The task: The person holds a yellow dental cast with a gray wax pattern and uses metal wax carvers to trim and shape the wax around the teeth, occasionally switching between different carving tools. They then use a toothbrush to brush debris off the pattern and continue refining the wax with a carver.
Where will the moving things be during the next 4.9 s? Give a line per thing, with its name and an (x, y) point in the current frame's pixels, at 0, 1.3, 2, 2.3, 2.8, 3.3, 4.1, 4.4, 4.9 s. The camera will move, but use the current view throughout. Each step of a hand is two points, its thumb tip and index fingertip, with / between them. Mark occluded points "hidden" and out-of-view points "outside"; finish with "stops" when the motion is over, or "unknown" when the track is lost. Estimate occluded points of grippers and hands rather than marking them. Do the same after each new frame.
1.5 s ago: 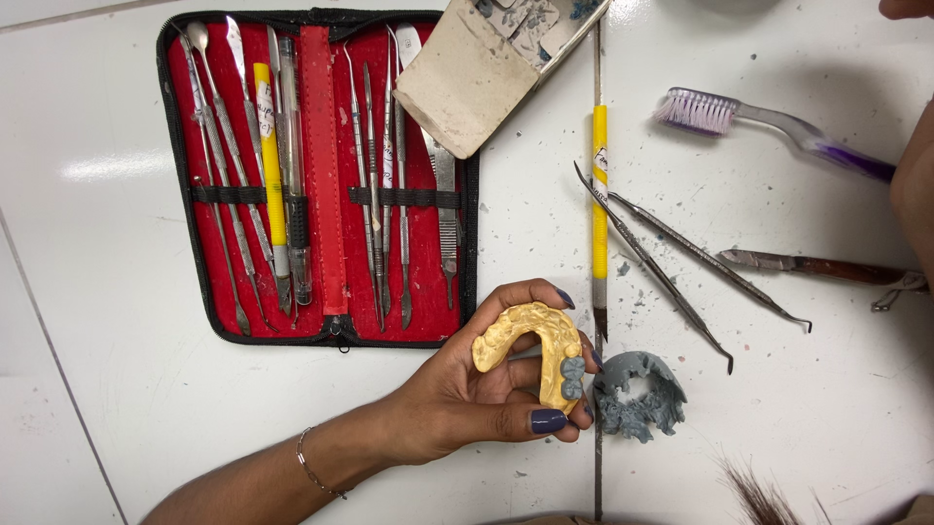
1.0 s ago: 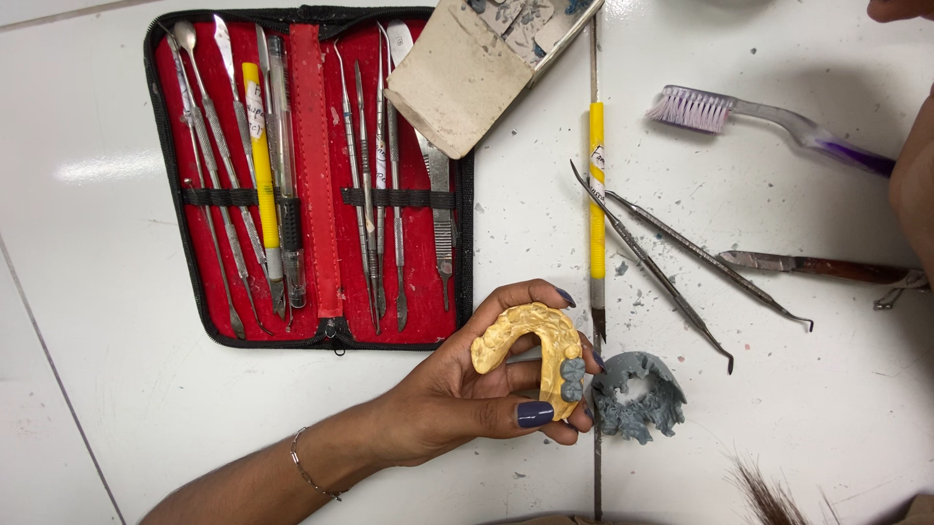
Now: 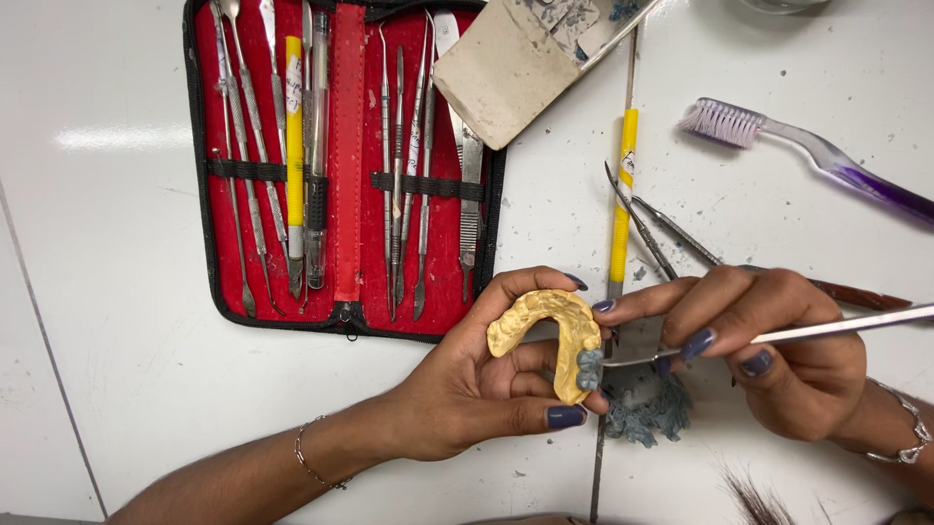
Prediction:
yellow dental cast with gray wax pattern: (556, 327) (566, 322) (567, 326) (567, 326) (566, 327) (566, 328) (568, 330) (570, 348) (571, 354)
silver metal wax carver: (803, 334) (786, 379) (785, 381) (783, 381) (782, 386) (781, 383) (783, 383) (789, 393) (779, 396)
left hand: (553, 407)/(569, 287) (576, 394)/(578, 279) (577, 395)/(579, 282) (579, 397)/(580, 281) (576, 399)/(579, 283) (577, 399)/(580, 282) (577, 403)/(582, 287) (579, 418)/(590, 305) (579, 425)/(588, 310)
right hand: (742, 340)/(706, 337) (733, 386)/(713, 360) (734, 389)/(719, 361) (738, 393)/(720, 364) (730, 394)/(718, 370) (736, 390)/(721, 367) (740, 390)/(723, 371) (732, 391)/(699, 401) (724, 386)/(714, 388)

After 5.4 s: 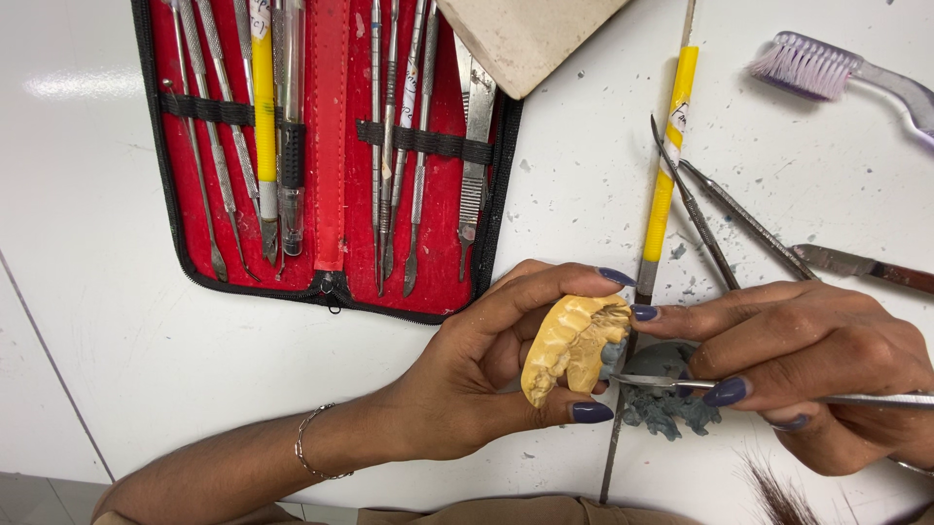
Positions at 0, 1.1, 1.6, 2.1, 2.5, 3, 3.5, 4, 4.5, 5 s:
yellow dental cast with gray wax pattern: (578, 337) (571, 305) (571, 309) (569, 309) stops
silver metal wax carver: (820, 397) (815, 406) (810, 412) (811, 404) (808, 409) (806, 400) (803, 404) stops
left hand: (582, 414)/(599, 290) (576, 383)/(586, 257) stops
right hand: (755, 389)/(749, 380) (754, 396)/(729, 385) (738, 398)/(741, 392) (731, 396)/(722, 390) (732, 397)/(726, 383) (726, 399)/(707, 389) (727, 395)/(709, 399) (719, 408)/(715, 401) (718, 392)/(706, 408) (724, 392)/(714, 406)

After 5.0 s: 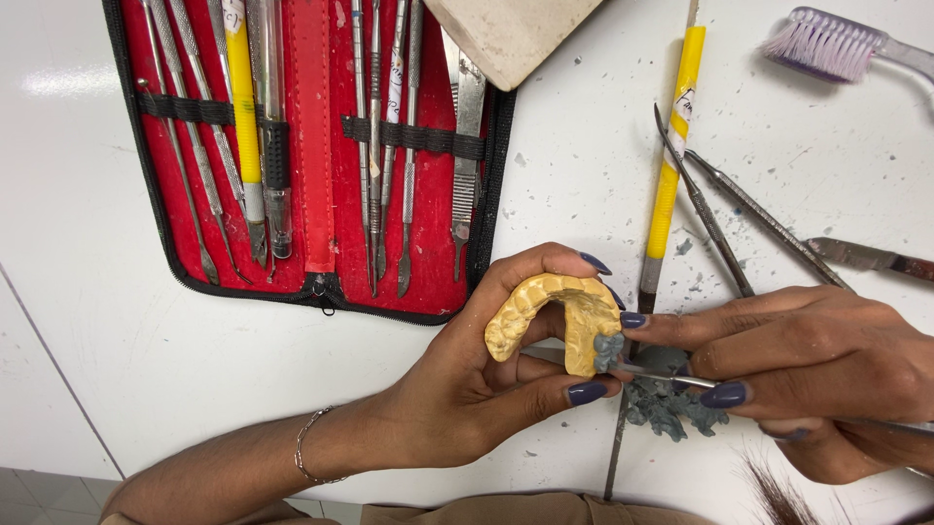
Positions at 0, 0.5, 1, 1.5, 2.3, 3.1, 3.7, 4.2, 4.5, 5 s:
silver metal wax carver: (814, 408) (812, 408) (816, 403) (812, 405) (800, 424) (798, 424) (792, 429) (791, 426) (797, 422) (806, 410)
right hand: (737, 394)/(725, 410) (738, 389)/(712, 407) (744, 378)/(714, 403) (734, 388)/(725, 403) (716, 427)/(722, 416) (720, 442)/(725, 426) (714, 427)/(714, 424) (715, 434)/(718, 428) (719, 424)/(718, 423) (746, 399)/(750, 401)

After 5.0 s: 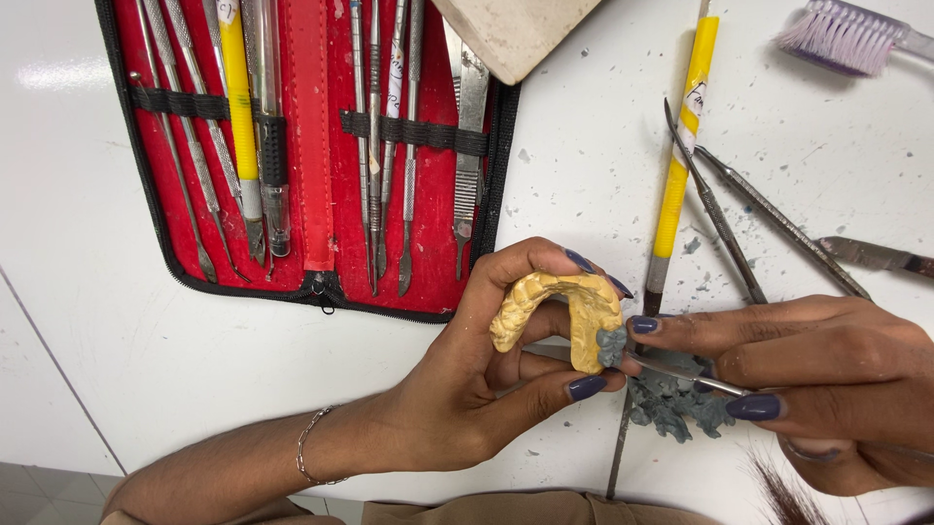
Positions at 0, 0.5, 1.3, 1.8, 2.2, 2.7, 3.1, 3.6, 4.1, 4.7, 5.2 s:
yellow dental cast with gray wax pattern: (572, 303) (571, 302) (572, 303) (577, 301) (579, 311) (574, 300) (590, 274) (597, 260) (587, 235) (593, 299) (627, 287)
silver metal wax carver: (822, 419) (808, 439) (805, 435) (854, 323) (895, 327) outside outside (907, 89) (875, 107) (852, 129) (852, 129)
yellow-handled carving knife: (683, 147) (683, 147) (683, 147) (683, 147) (683, 147) (683, 147) (683, 147) (683, 147) (683, 147) (701, 24) (723, 145)
left hand: (580, 382)/(578, 264) (579, 382)/(581, 266) (580, 383)/(580, 264) (585, 387)/(581, 263) (592, 397)/(579, 283) (565, 345)/(579, 242) (594, 373)/(570, 201) (578, 362)/(580, 167) (512, 310)/(536, 138) (487, 368)/(583, 170) (530, 346)/(614, 146)
right hand: (758, 406)/(762, 408) (736, 430)/(741, 429) (736, 440)/(739, 425) (900, 339)/(837, 289) (857, 353)/(820, 317) (905, 320)/(834, 279) outside/(906, 218) (907, 125)/(926, 55) (871, 137)/(932, 56) (661, 197)/(712, 122) (775, 162)/(719, 92)

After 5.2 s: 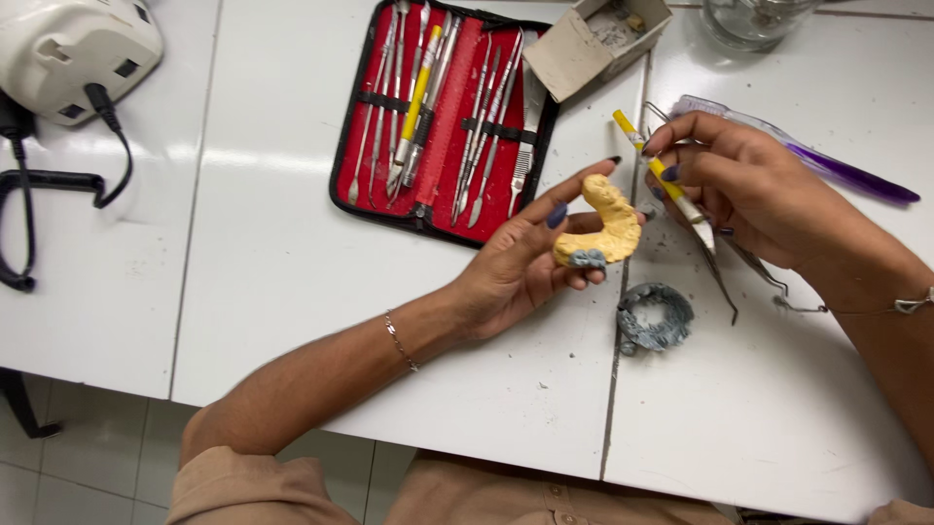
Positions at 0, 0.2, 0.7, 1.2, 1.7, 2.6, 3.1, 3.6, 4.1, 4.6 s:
yellow dental cast with gray wax pattern: (609, 226) (605, 225) (580, 205) (560, 212) (564, 195) (597, 222) stops
yellow-handled carving knife: (658, 172) (699, 114) (805, 141) (790, 231) (767, 278) (724, 331) (695, 342) (705, 343) (711, 326) (710, 317)
left hand: (555, 224)/(601, 167) (558, 226)/(595, 167) (565, 254)/(562, 154) (556, 270)/(541, 165) (556, 244)/(554, 161) (562, 255)/(580, 195) stops
right hand: (684, 178)/(653, 147) (720, 156)/(694, 93) (699, 194)/(723, 159) (659, 229)/(679, 211) (648, 286)/(675, 259) (634, 343)/(650, 290) (649, 353)/(628, 309) (638, 351)/(627, 305) (633, 345)/(627, 301) (632, 341)/(627, 297)

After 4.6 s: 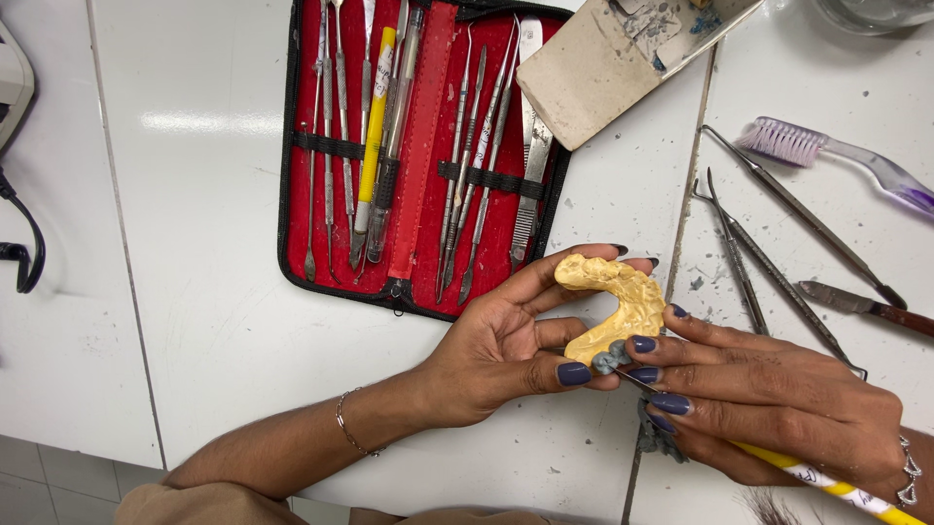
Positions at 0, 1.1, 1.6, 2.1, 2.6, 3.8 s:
yellow dental cast with gray wax pattern: (626, 302) (625, 303) (606, 291) (607, 285) (608, 293) (619, 302)
yellow-handled carving knife: (778, 458) (785, 461) (860, 437) (863, 385) (842, 422) (800, 465)
left hand: (580, 371)/(610, 251) (578, 371)/(606, 254) (574, 365)/(576, 239) (572, 352)/(569, 234) (565, 364)/(571, 238) (566, 363)/(585, 241)
right hand: (667, 436)/(664, 402) (677, 436)/(675, 406) (765, 401)/(705, 383) (776, 359)/(766, 320) (720, 386)/(748, 360) (693, 440)/(684, 416)

